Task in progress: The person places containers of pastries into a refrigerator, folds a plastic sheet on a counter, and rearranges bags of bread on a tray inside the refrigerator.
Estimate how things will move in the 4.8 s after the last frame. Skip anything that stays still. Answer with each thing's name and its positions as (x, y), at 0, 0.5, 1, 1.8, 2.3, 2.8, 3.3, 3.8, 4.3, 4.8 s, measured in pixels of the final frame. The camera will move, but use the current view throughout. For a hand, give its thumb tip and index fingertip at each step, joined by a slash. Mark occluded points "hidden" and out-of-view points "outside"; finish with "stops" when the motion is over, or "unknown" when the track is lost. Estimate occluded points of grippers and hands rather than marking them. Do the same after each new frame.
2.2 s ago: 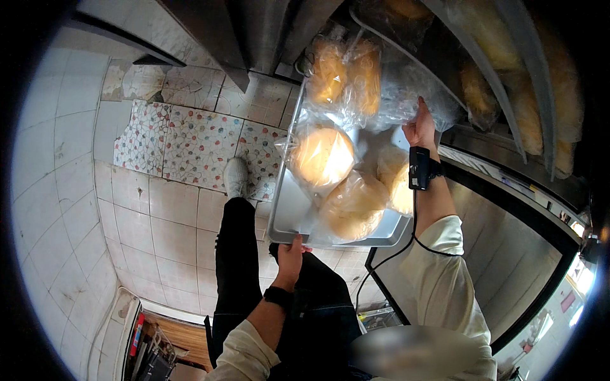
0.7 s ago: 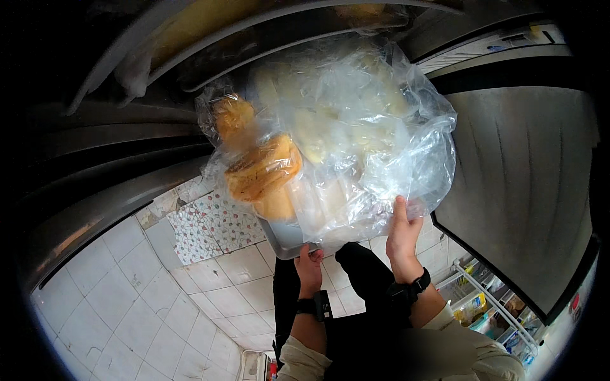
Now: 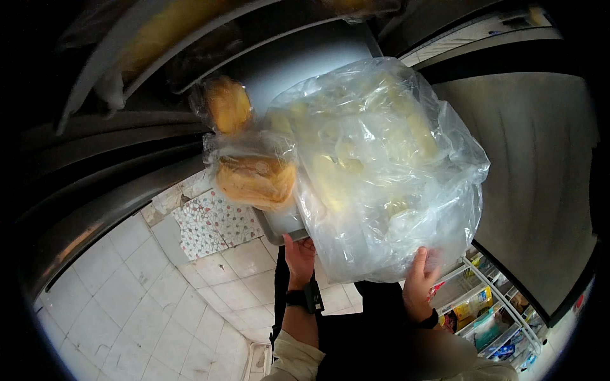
metal baking tray: (305, 133) (317, 137) (307, 103) (301, 74) (324, 70) (354, 65) stops
large clear plastic bag of pale pastries: (381, 167) (363, 144) (389, 162) (367, 151) (363, 150) (362, 149) (356, 145) (358, 150) (355, 149) (328, 131)
left hand: (284, 235)/(301, 223) (285, 210)/(308, 200) (274, 184)/(293, 176) (218, 109)/(228, 115) (238, 54)/(230, 42) (287, 178)/(289, 163) (310, 190)/(309, 173) (305, 190)/(299, 169) (293, 185)/(281, 161) (297, 183)/(281, 161)
right hand: (418, 249)/(420, 243) (403, 205)/(397, 197) (424, 243)/(422, 233) (407, 225)/(406, 216) (402, 229)/(402, 222) (403, 227)/(400, 218) (413, 212)/(397, 201) (414, 217)/(403, 205) (447, 201)/(453, 186) (345, 172)/(392, 134)

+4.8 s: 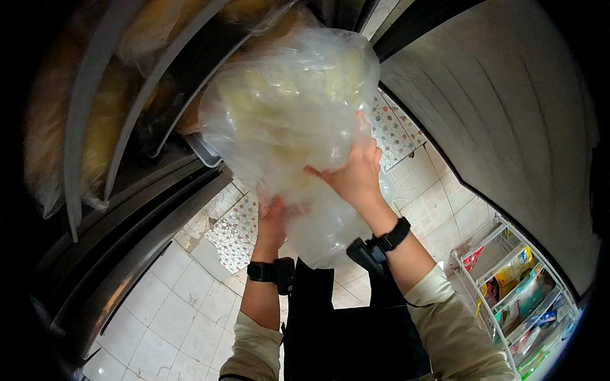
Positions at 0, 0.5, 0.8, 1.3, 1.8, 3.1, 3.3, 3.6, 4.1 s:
large clear plastic bag of pale pastries: (295, 138) (313, 147) (337, 157) (366, 189) (379, 240) (351, 320) (328, 325) (324, 334) (385, 317)
steel refrigerator door, left-hinged: (143, 243) (143, 243) (143, 243) (143, 243) (134, 261) (185, 359) (180, 364) (140, 268) (140, 268)
left hand: (281, 194)/(266, 176) (299, 203)/(283, 183) (318, 215)/(311, 193) (350, 241)/(349, 223) (200, 245)/(194, 228) (236, 332)/(235, 326) (238, 321)/(240, 314) (217, 307)/(222, 291) (191, 217)/(211, 204)
right hand: (321, 174)/(360, 120) (364, 181)/(362, 166) (391, 203)/(391, 189) (412, 243)/(416, 235) (443, 282)/(448, 280) (399, 330)/(398, 333) (384, 337)/(382, 343) (377, 347)/(376, 352) (416, 335)/(418, 340)

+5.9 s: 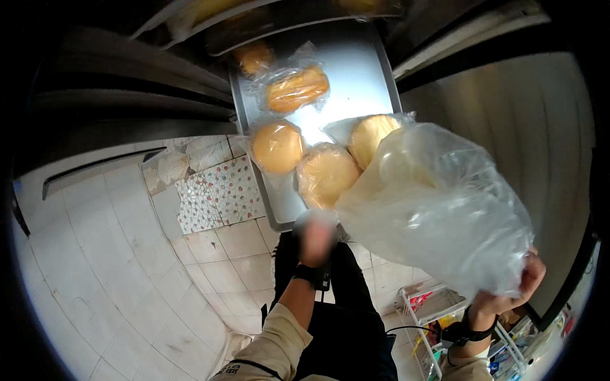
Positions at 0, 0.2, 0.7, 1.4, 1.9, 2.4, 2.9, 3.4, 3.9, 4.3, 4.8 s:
metal baking tray: (322, 124) (325, 128) (335, 134) (344, 139) (337, 134) (331, 141) (328, 137) (331, 136) stops
large clear plastic bag of pale pastries: (438, 205) (439, 151) (370, 89) (320, 104) (320, 104) (320, 104) (320, 104) (336, 97) (329, 87) (334, 89) (339, 86)
bagged oblong golden bread: (296, 89) (296, 89) (296, 89) (290, 110) (246, 179) (308, 212) stops
left hand: (312, 220)/(314, 217) (326, 231)/(326, 225) (338, 238)/(339, 232) (346, 237)/(349, 232) (350, 240)/(351, 233) (347, 237)/(348, 232) (341, 239)/(344, 235) (339, 239)/(344, 233) (344, 240)/(345, 232) (345, 240)/(344, 231) (348, 247)/(347, 237)
right hand: (506, 269)/(523, 257) (523, 191)/(528, 190) (409, 59)/(414, 53) (290, 117)/(270, 95) (264, 196)/(241, 194) (322, 255)/(311, 242) (401, 201)/(396, 202) (399, 161)/(404, 150) (380, 126)/(378, 120) (374, 122)/(391, 155) (377, 119)/(398, 116)

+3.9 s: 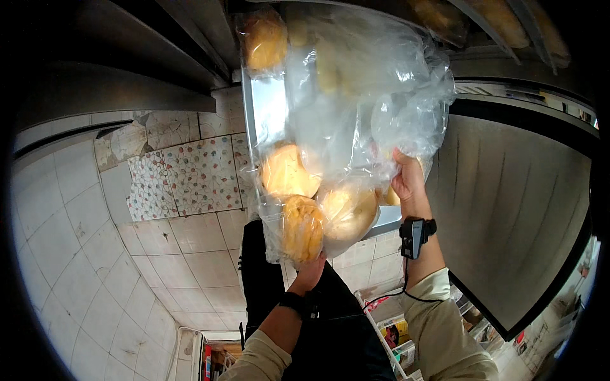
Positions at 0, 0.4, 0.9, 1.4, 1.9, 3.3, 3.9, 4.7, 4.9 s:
metal baking tray: (329, 135) (327, 136) (327, 138) (331, 135) (329, 135) (338, 128) (376, 102) (427, 81) (427, 81)
bagged oblong golden bread: (302, 229) (302, 229) (302, 229) (302, 229) (295, 223) (275, 232) (362, 47) hidden hidden
steel refrigerator door, right-hinged: (510, 210) (510, 210) (510, 210) (510, 210) (510, 210) (510, 210) (510, 210) (545, 310) (537, 319)
left hand: (324, 252)/(323, 243) (324, 252)/(323, 241) (323, 257)/(322, 246) (329, 255)/(326, 244) (327, 253)/(325, 242) (307, 240)/(316, 232) (288, 170)/(303, 159) (271, 304)/(270, 321) (294, 343)/(295, 354)
right hand: (394, 147)/(389, 138) (391, 143)/(394, 177) (395, 140)/(413, 141) (394, 87)/(400, 84) (293, 247)/(301, 199) (282, 248)/(296, 221) (432, 233)/(433, 225) (516, 314)/(531, 311) (508, 315)/(521, 313)

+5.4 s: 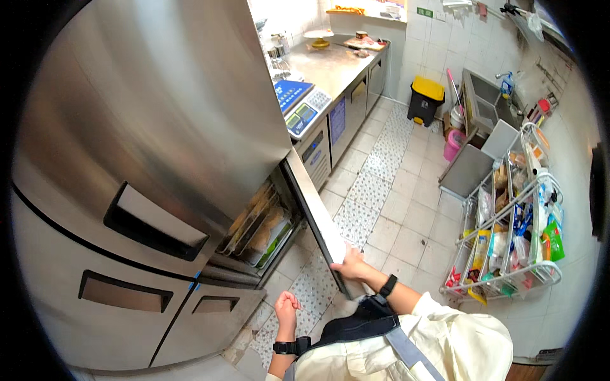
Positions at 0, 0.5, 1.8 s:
steel refrigerator door, right-hinged: (316, 224) (272, 221) hidden
left hand: (291, 301)/(292, 302) (308, 289)/(314, 293) (292, 102)/(298, 109)
right hand: (332, 267)/(346, 241) (418, 246)/(420, 245) (412, 119)/(411, 118)

